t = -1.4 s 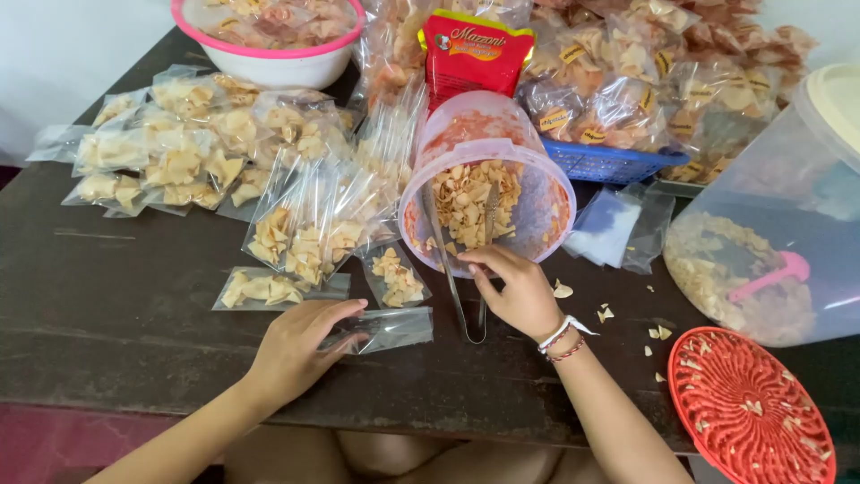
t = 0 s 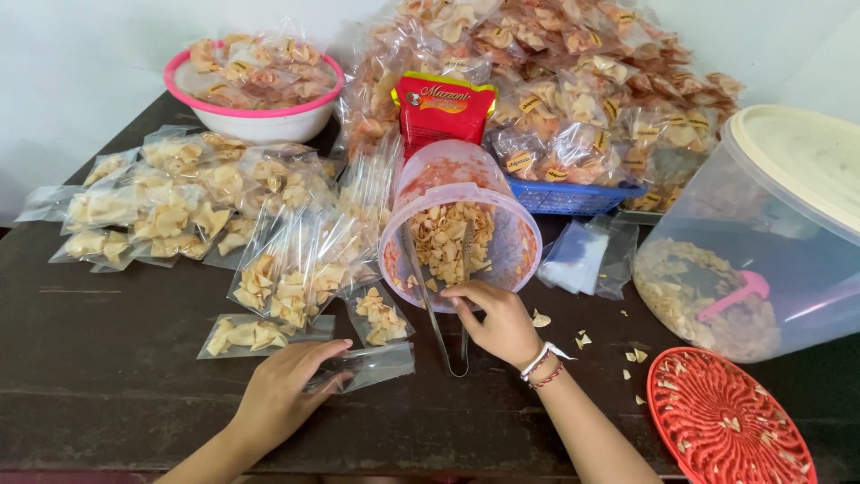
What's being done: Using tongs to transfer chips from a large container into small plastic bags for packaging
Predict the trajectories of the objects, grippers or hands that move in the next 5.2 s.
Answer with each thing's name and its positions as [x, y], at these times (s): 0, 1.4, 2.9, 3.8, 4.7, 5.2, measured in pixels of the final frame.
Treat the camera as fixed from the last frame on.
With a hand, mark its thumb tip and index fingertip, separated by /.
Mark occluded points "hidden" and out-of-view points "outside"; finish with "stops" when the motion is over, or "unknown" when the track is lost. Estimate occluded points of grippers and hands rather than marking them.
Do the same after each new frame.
metal tongs: [445, 301] [445, 301] [519, 288] [481, 317] [494, 288] [444, 268]
small clear plastic bag: [364, 367] [362, 367] [360, 361] [379, 352] [400, 306] [381, 300]
left hand: [344, 380]/[347, 341] [345, 381]/[346, 344] [344, 374]/[336, 332] [366, 370]/[360, 329] [389, 325]/[372, 291] [385, 317]/[361, 286]
right hand: [457, 302]/[445, 293] [469, 336]/[438, 326] [508, 298]/[516, 272] [462, 332]/[479, 311] [475, 294]/[501, 277] [424, 274]/[449, 259]

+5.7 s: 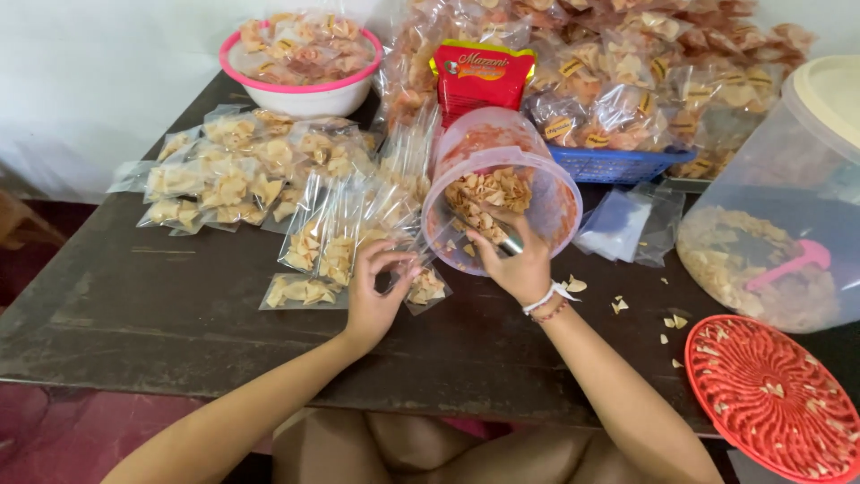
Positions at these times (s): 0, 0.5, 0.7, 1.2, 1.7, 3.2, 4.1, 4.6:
metal tongs: [484, 223] [532, 201] [564, 192] [615, 185] [614, 193] [605, 212] [521, 228] [542, 212]
small clear plastic bag: [419, 253] [417, 256] [424, 259] [443, 277] [442, 280] [451, 285] [428, 274] [427, 275]
left hand: [420, 269]/[392, 239] [415, 271]/[390, 237] [430, 281]/[407, 239] [443, 295]/[426, 255] [443, 302]/[428, 254] [446, 304]/[431, 256] [433, 291]/[409, 245] [434, 292]/[410, 245]
right hand: [466, 233]/[489, 218] [528, 205]/[547, 197] [576, 203]/[589, 200] [637, 170]/[656, 164] [660, 178]/[660, 174] [629, 199]/[634, 187] [515, 246]/[525, 218] [532, 215]/[543, 206]

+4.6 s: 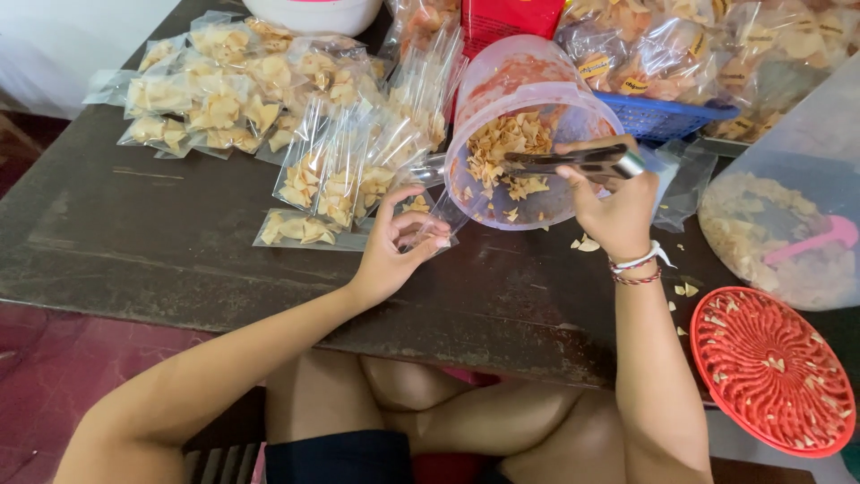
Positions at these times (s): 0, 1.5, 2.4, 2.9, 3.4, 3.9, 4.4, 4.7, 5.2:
metal tongs: [571, 161] [626, 145] [610, 162] [612, 160] [577, 173] [534, 176] [606, 150] [602, 149] [612, 148]
left hand: [443, 240]/[421, 188] [451, 249]/[433, 197] [453, 252]/[435, 199] [452, 247]/[435, 199] [441, 240]/[417, 191] stops
right hand: [559, 164]/[574, 155] [694, 132]/[687, 133] [654, 145]/[651, 136] [658, 143]/[659, 137] [545, 182]/[583, 156] [512, 183]/[536, 165] [614, 151]/[647, 146] [610, 148]/[644, 143] [634, 137]/[673, 137]

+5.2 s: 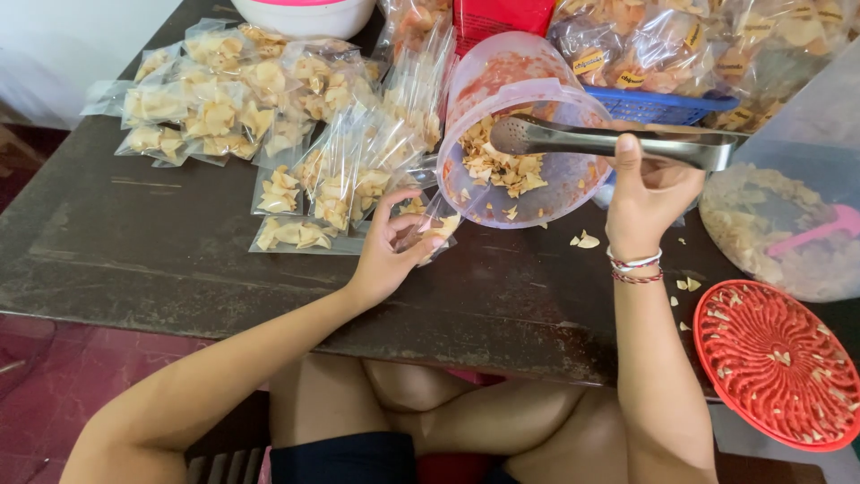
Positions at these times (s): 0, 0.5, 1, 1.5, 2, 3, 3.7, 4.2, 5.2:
metal tongs: [607, 142] [635, 134] [626, 139] [616, 147] [627, 154] [620, 160] [578, 167] [566, 169] [562, 172]
left hand: [437, 240]/[414, 192] [444, 248]/[427, 199] [446, 250]/[427, 199] [444, 251]/[426, 200] [447, 254]/[428, 201] [445, 248]/[431, 202] [440, 242]/[443, 228] [442, 231]/[436, 224] [441, 233]/[439, 219]
right hand: [628, 131]/[668, 130] [691, 125]/[702, 131] [688, 127]/[689, 130] [677, 130]/[680, 136] [678, 137]/[683, 135] [666, 142]/[674, 135] [551, 169]/[594, 147] [541, 166]/[582, 148] [539, 176]/[582, 148]

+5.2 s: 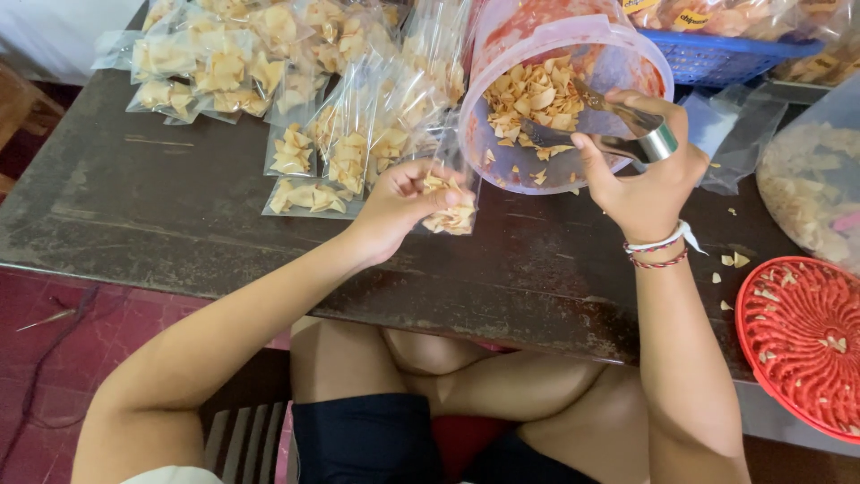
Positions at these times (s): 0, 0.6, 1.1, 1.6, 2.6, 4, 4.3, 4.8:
metal tongs: [602, 129] [606, 125] [611, 126] [606, 128] [579, 124] [514, 181] stops
small clear plastic bag: [442, 188] [428, 151] [387, 115] [342, 128] hidden [350, 136] stops
left hand: [460, 198]/[458, 182] [448, 170]/[455, 134] [397, 122]/[385, 75] [306, 138]/[319, 124] [412, 126]/[407, 89] [461, 223]/[477, 221] [461, 222]/[477, 219] [459, 221]/[493, 197]
right hand: [574, 134]/[629, 100] [578, 129]/[629, 99] [581, 132]/[633, 96] [575, 134]/[628, 101] [570, 151]/[550, 123] [653, 163]/[653, 141] [652, 155]/[649, 150] [648, 163]/[646, 159]

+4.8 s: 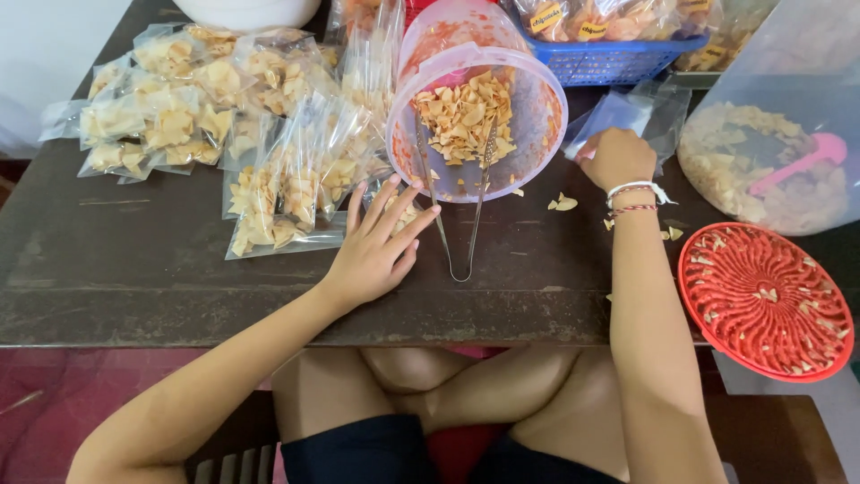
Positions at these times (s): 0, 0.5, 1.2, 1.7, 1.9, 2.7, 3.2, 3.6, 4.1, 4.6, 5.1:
small clear plastic bag: [605, 124] [650, 94] [413, 238] [407, 229] [405, 222] [399, 231] [399, 229] [399, 220] stops
left hand: [414, 236]/[440, 210] [414, 235]/[438, 212] [430, 269]/[389, 201] [408, 242]/[416, 235] [399, 228]/[403, 229] [403, 227]/[402, 226] [411, 236]/[394, 245] [405, 228]/[378, 234] [392, 219]/[371, 221] [396, 220]/[374, 226] [406, 225]/[380, 228]
right hand: [584, 160]/[583, 157] [677, 102]/[676, 87] [441, 242]/[443, 254] [435, 233]/[434, 243] [439, 222]/[439, 232] [412, 236]/[404, 222] [413, 224]/[417, 226] [424, 229]/[415, 233] [411, 227]/[414, 230] [405, 236]/[396, 226] [412, 236]/[400, 225]

